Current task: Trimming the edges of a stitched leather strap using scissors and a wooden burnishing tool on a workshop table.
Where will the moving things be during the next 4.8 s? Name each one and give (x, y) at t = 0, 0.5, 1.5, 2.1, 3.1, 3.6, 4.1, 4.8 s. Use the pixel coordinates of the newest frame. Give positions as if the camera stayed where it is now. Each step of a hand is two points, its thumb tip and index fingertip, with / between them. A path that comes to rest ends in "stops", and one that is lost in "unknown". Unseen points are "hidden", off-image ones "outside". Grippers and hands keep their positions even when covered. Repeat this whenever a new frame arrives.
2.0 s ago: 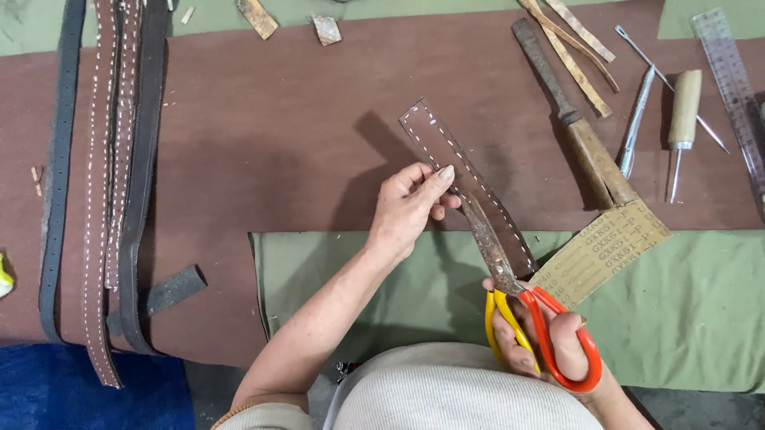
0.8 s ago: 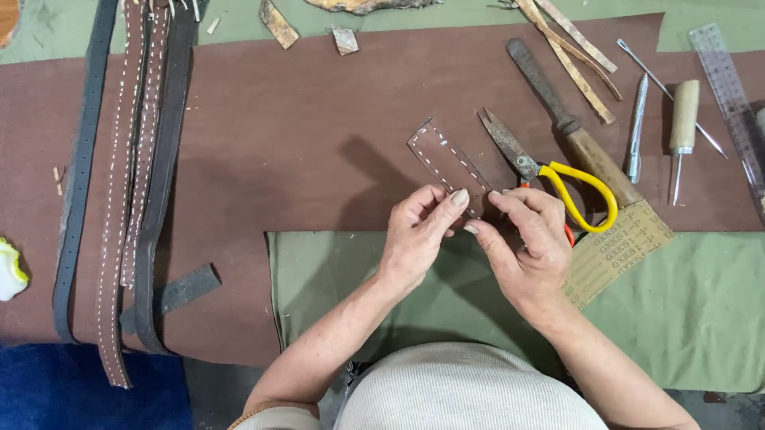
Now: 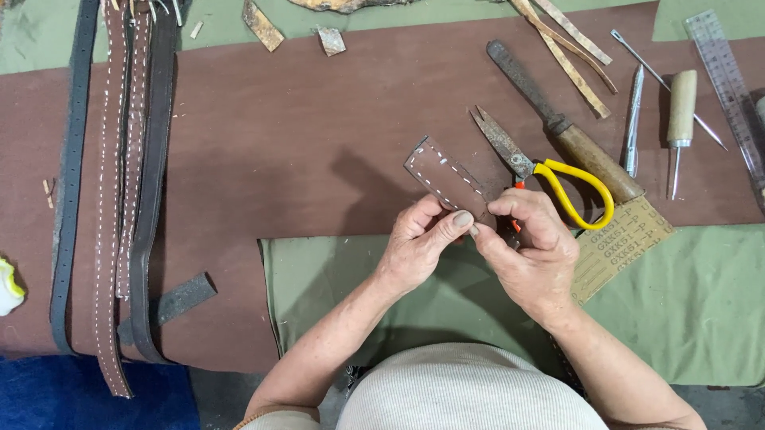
brown leather strap with white stitching: (500, 227) (504, 233) (504, 238) (522, 304) (521, 312) (662, 305) (599, 205) (608, 176)
scissors with red and yellow handles: (528, 172) (528, 172) (528, 172) (536, 173) (602, 337) hidden hidden (543, 233)
left hand: (472, 216)/(473, 217) (476, 226)/(483, 222) (476, 224)/(476, 206) (470, 216)/(469, 208) (420, 200)/(420, 184) (494, 225)/(489, 208) (455, 216)/(445, 204) (467, 278)/(488, 274)
right hand: (474, 224)/(493, 208) (477, 232)/(490, 213) (479, 227)/(483, 217) (545, 215)/(553, 176) (585, 366)/(580, 352) unknown

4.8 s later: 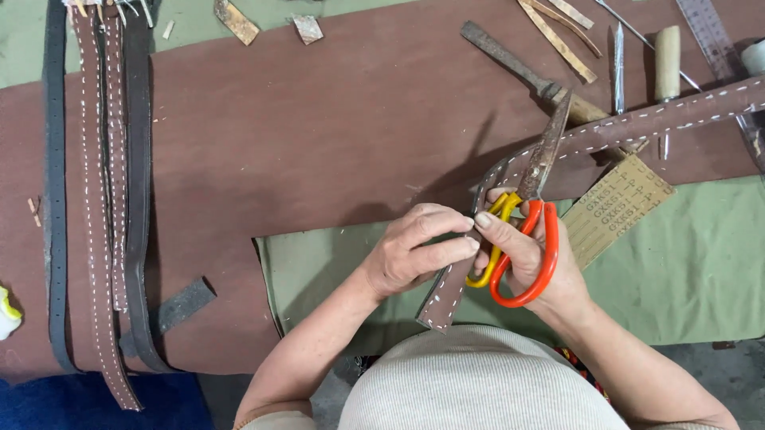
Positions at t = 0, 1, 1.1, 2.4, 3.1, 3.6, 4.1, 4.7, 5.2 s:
brown leather strap with white stitching: (586, 139) (575, 128) (577, 128) (555, 130) (551, 130) (551, 130) (552, 130) (549, 136) (542, 137)
scissors with red and yellow handles: (526, 203) (518, 211) (518, 212) (523, 307) (517, 306) stops
left hand: (454, 255)/(475, 249) (450, 238)/(448, 247) (444, 237)/(443, 246) (435, 230)/(431, 232) (435, 232)/(429, 235) (435, 233)/(430, 237) (438, 232)/(432, 237) (431, 222)/(429, 228) (432, 224)/(428, 230)
right hand: (480, 218)/(488, 207) (460, 221)/(482, 196) (461, 222)/(482, 197) (520, 321)/(495, 310) (509, 324)/(506, 323) (503, 327)/(489, 300) (492, 319)/(489, 293) (515, 324)/(520, 329) (509, 318)/(517, 334)

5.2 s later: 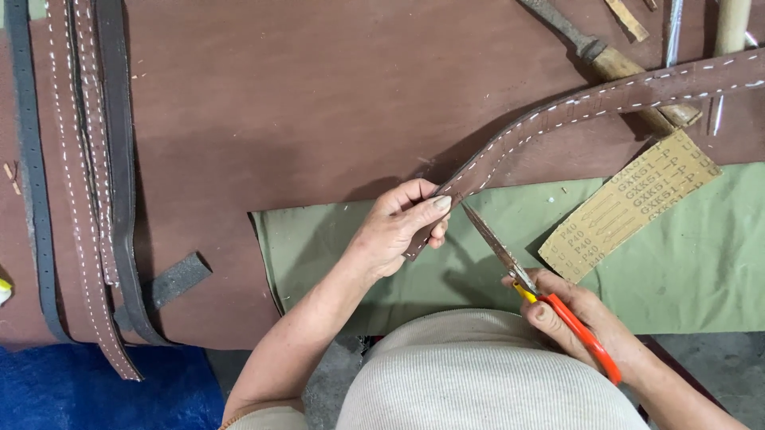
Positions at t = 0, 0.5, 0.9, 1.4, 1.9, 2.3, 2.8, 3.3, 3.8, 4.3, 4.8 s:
brown leather strap with white stitching: (586, 104) (584, 100) (587, 97) (593, 99) (590, 100) (590, 99) (592, 102) (590, 108) (593, 109) (590, 105) (584, 125)
left hand: (449, 201)/(442, 208) (450, 202)/(445, 209) (453, 210)/(442, 215) (454, 217)/(443, 222) (448, 211)/(448, 210) (447, 212)/(442, 218) (448, 216)/(442, 222) (446, 218)/(437, 228) (448, 221)/(440, 229) (443, 212)/(439, 224) (438, 212)/(440, 223)
right hand: (526, 305)/(532, 321) (524, 303)/(514, 307) (521, 307)/(505, 288) (508, 312)/(504, 291) (499, 306)/(503, 289) (499, 301)/(502, 288) (500, 300)/(505, 301) (497, 302)/(503, 300) (501, 303)/(504, 305) (496, 298)/(497, 293) (505, 313)/(489, 281)

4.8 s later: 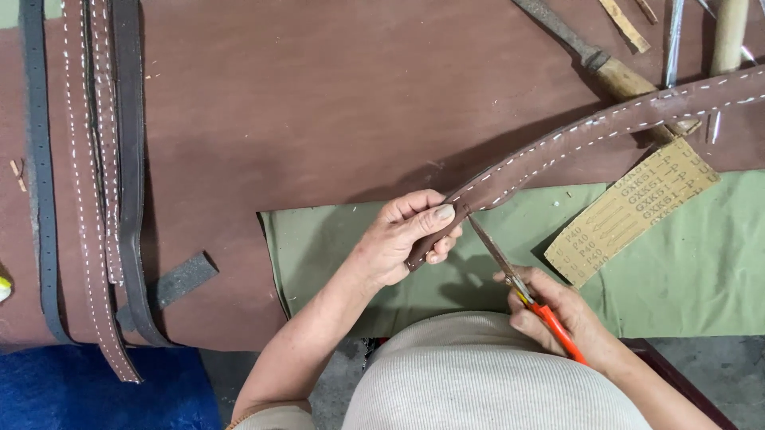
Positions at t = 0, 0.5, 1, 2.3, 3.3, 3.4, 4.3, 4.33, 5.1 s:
brown leather strap with white stitching: (592, 129) (593, 125) (590, 125) (591, 110) (589, 128) (588, 136) (577, 118) stops
left hand: (448, 213)/(450, 223) (453, 214)/(457, 220) (452, 211)/(459, 214) (456, 218)/(454, 224) (457, 227)/(462, 233) (457, 226)/(465, 232) (457, 229)/(452, 236) (457, 229)/(451, 237) (454, 236)/(452, 243)
right hand: (512, 314)/(495, 282) (530, 316)/(501, 290) (528, 316)/(501, 290) (516, 312)/(503, 289) (511, 321)/(503, 285) (511, 320)/(501, 288) (501, 313)/(509, 293) (502, 310)/(509, 292) (501, 314)/(497, 290)

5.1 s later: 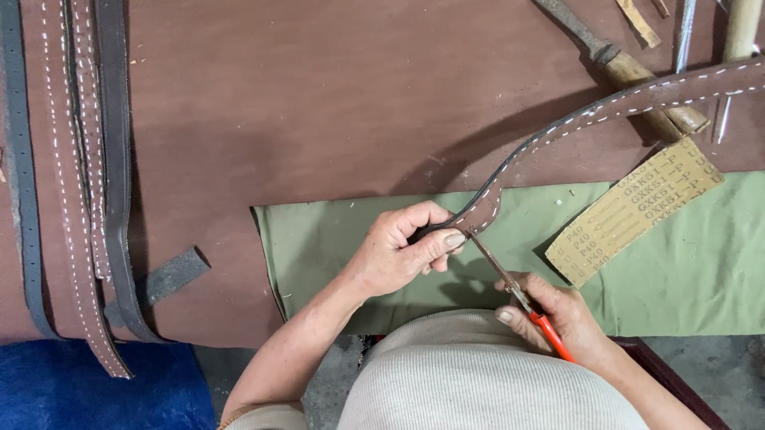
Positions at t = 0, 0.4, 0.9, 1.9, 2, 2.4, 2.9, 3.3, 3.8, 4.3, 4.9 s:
brown leather strap with white stitching: (593, 113) (591, 108) (591, 107) (592, 110) (595, 106) (599, 104) (601, 97) (601, 65) (586, 95) (575, 96) (573, 101)
scissors with red and yellow handles: (531, 312) (534, 305) (530, 308) (524, 309) (526, 308) (519, 296) (514, 285) (517, 282) (506, 282) (499, 273) (495, 271)
left hand: (457, 236)/(454, 243) (452, 227)/(452, 234) (453, 232)/(450, 237) (454, 233)/(455, 238) (455, 228)/(457, 232) (448, 218)/(450, 221) (381, 235)/(377, 247) (473, 274)/(464, 236) (436, 215)/(459, 211) (535, 256)/(517, 236) (526, 251)/(524, 264)
right hand: (501, 314)/(497, 289) (516, 317)/(492, 278) (503, 319)/(498, 293) (496, 315)/(501, 317) (495, 312)/(500, 321) (492, 296)/(494, 292) (488, 285)/(493, 282) (490, 284)/(494, 281) (481, 286)/(485, 283) (487, 286)/(485, 261) (505, 272)/(501, 283)

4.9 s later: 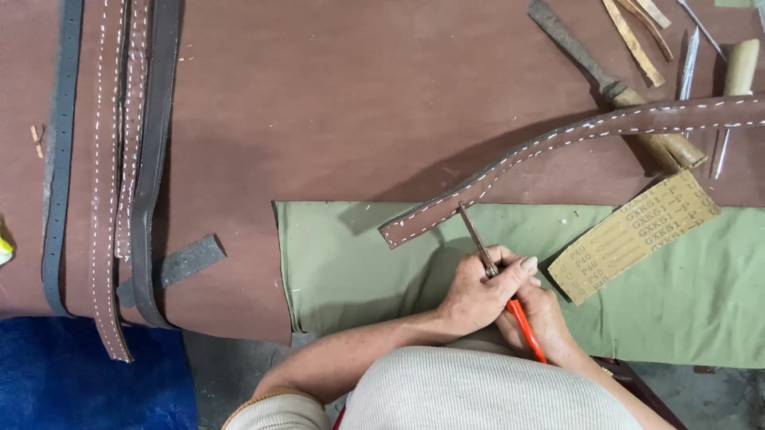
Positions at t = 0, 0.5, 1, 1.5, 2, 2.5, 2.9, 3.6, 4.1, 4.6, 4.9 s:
brown leather strap with white stitching: (583, 130) (585, 133) (605, 134) (588, 136) (583, 137) (580, 138) (593, 134) (599, 132) (642, 111) (621, 82) (610, 86)
scissors with red and yellow handles: (500, 284) (497, 285) (505, 289) (498, 281) (494, 282) (493, 281) (501, 278) (503, 281) (495, 237) (511, 202) (514, 201)
left hand: (533, 263)/(529, 276) (530, 263)/(522, 281) (545, 292)/(527, 272) (532, 267)/(532, 284) (526, 264)/(513, 291) (521, 266)/(516, 292) (519, 283)/(512, 269) unknown
right hand: (509, 289)/(504, 299) (499, 302)/(496, 293) (495, 301)/(500, 298) (505, 290)/(501, 292) (495, 301)/(495, 293) (501, 302)/(496, 294) (491, 292)/(493, 296) (485, 290)/(483, 287) (474, 255)/(470, 245) (491, 212)/(496, 221) (501, 207)/(498, 223)

